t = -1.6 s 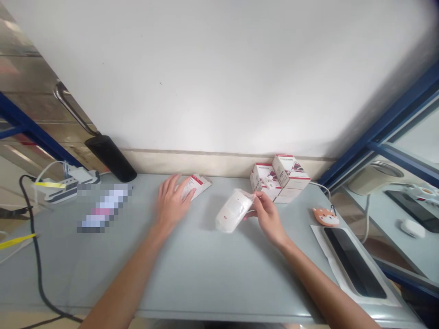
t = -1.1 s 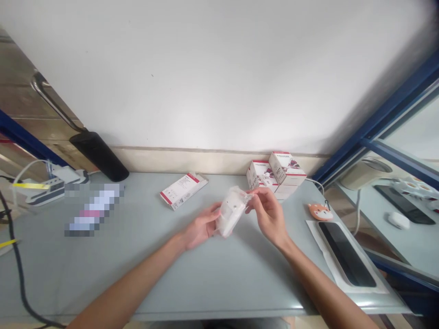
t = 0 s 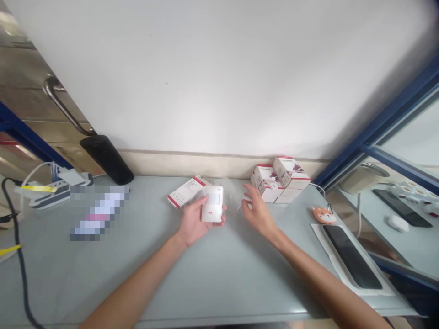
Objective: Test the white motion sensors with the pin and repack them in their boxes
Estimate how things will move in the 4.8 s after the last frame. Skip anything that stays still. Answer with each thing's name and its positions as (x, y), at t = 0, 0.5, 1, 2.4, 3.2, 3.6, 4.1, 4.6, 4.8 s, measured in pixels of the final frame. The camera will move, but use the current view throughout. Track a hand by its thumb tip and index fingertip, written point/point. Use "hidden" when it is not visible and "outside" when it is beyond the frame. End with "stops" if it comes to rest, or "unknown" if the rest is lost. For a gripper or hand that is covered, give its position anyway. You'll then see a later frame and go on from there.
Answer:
white motion sensor: (213, 204) (227, 218) (236, 229) (236, 235) (235, 236) (233, 235) (230, 232) (229, 232) (220, 214)
left hand: (208, 196)/(221, 197) (225, 210)/(234, 208) (232, 221)/(242, 221) (231, 227)/(244, 225) (229, 228)/(244, 228) (226, 229)/(241, 224) (222, 227)/(236, 227) (223, 226)/(237, 226) (212, 210)/(229, 210)
right hand: (243, 203)/(241, 187) (247, 207)/(241, 202) (280, 187)/(276, 194) (325, 173)/(321, 185) (328, 174)/(325, 182) (316, 180)/(318, 188) (280, 197)/(285, 209) (249, 218)/(258, 228) (251, 211)/(244, 202)

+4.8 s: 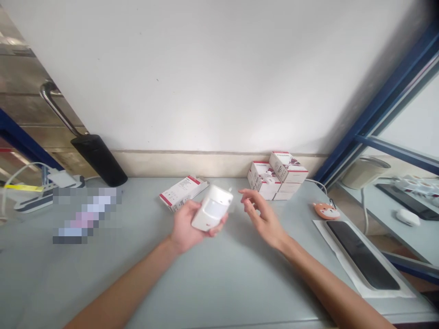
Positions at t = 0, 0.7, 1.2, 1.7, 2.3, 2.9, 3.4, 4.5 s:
white motion sensor: (212, 208) (192, 190) (207, 204) (211, 213) stops
clear plastic bag: (223, 195) (225, 198) (256, 186) (253, 193) (250, 197) (248, 195) (235, 183) (226, 188)
left hand: (202, 204)/(222, 204) (184, 190)/(199, 185) (199, 201)/(214, 196) (200, 207)/(222, 214) (202, 204)/(223, 193) (203, 206)/(225, 201) (203, 204)/(220, 201) (209, 200)/(216, 208)
right hand: (245, 204)/(238, 196) (240, 211)/(235, 211) (279, 179)/(280, 182) (272, 184)/(270, 188) (264, 186)/(262, 192) (266, 185)/(265, 188) (270, 190)/(270, 177) (231, 231)/(217, 215)

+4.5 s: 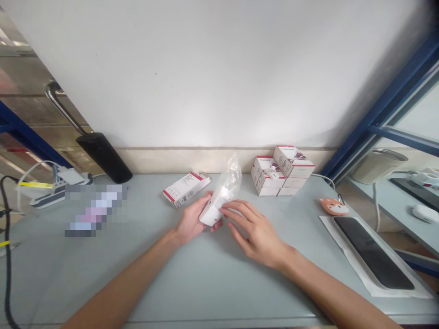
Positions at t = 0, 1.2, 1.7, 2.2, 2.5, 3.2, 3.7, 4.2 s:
white motion sensor: (215, 207) (215, 203) (225, 210) (231, 205) stops
clear plastic bag: (227, 184) (223, 182) (237, 184) (229, 191) (230, 192) (232, 195) (231, 202) (233, 203)
left hand: (210, 196)/(218, 204) (211, 193)/(219, 200) (218, 199)/(229, 195) (225, 203)/(231, 198) (223, 205)/(225, 190) (227, 214)/(231, 203) (227, 222)/(227, 196) (234, 222)/(233, 205)
right hand: (233, 227)/(218, 211) (231, 235)/(215, 219) (239, 204)/(235, 196) (239, 205)/(235, 200) (239, 205)/(236, 200) (238, 212)/(235, 208) (239, 220)/(236, 218) (236, 221)/(233, 212)

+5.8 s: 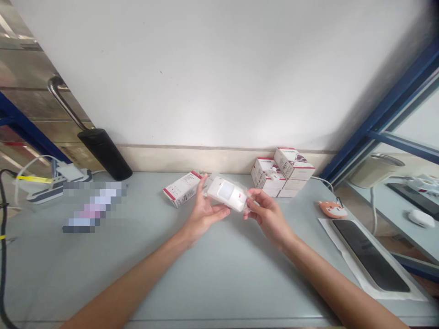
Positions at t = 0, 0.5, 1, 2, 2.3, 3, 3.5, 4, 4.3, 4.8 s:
red and white cardboard sensor box: (182, 188) (182, 188) (182, 188) (182, 188) (192, 184) (230, 203) stops
white motion sensor: (227, 194) (231, 204) (230, 208) (227, 216) (240, 195) (257, 181) (252, 183) (249, 186) (238, 189) hidden
clear plastic bag: (226, 194) (231, 204) (227, 209) (227, 211) (242, 190) (260, 178) (255, 179) (251, 182) (240, 184) hidden
left hand: (230, 208)/(206, 176) (228, 216)/(227, 200) (218, 193)/(229, 191) (223, 196)/(223, 210) (216, 179)/(210, 170) (230, 212)/(241, 198) (236, 212)/(236, 188) (236, 217)/(236, 193) (235, 213)/(225, 183) (237, 214)/(230, 191)
right hand: (247, 199)/(249, 196) (252, 197)/(251, 192) (251, 200)/(246, 193) (228, 245)/(227, 195) (236, 216)/(239, 182) (246, 202)/(267, 170) (256, 200)/(256, 178) (254, 198)/(260, 179) (247, 204)/(243, 190) (248, 207)/(245, 207)

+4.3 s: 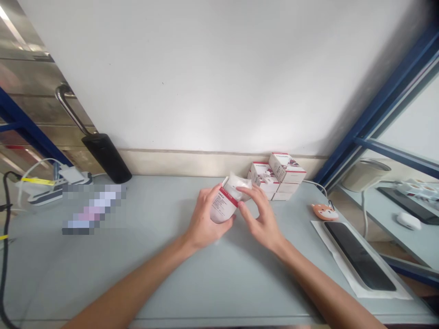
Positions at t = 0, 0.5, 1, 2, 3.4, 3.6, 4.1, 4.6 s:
red and white cardboard sensor box: (224, 204) (227, 206) (227, 205) (224, 213) (223, 215) (221, 215) (224, 213) (225, 211)
small white mounting piece: hidden hidden hidden (262, 176) (217, 201) (215, 204) hidden hidden
left hand: (230, 215)/(220, 185) (232, 216)/(225, 193) (226, 216)/(226, 212) (223, 211)/(217, 211) (209, 211)/(211, 208) (206, 209)/(210, 206) (215, 210)/(228, 198) (215, 210)/(227, 203)
right hand: (241, 205)/(237, 192) (241, 208)/(239, 209) (248, 214)/(238, 211) (262, 181)/(260, 175) (228, 201)/(223, 203) (227, 199)/(219, 209) (263, 182)/(260, 176) (267, 181)/(262, 180)

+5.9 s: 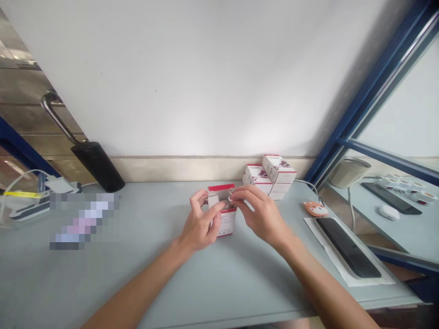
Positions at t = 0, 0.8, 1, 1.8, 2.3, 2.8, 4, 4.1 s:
right hand: (238, 201)/(231, 202) (245, 203)/(227, 192) (245, 203)/(227, 195) (243, 205)/(229, 197) (243, 204)/(230, 194) (243, 203)/(230, 197) (250, 204)/(233, 195) (252, 204)/(233, 194)

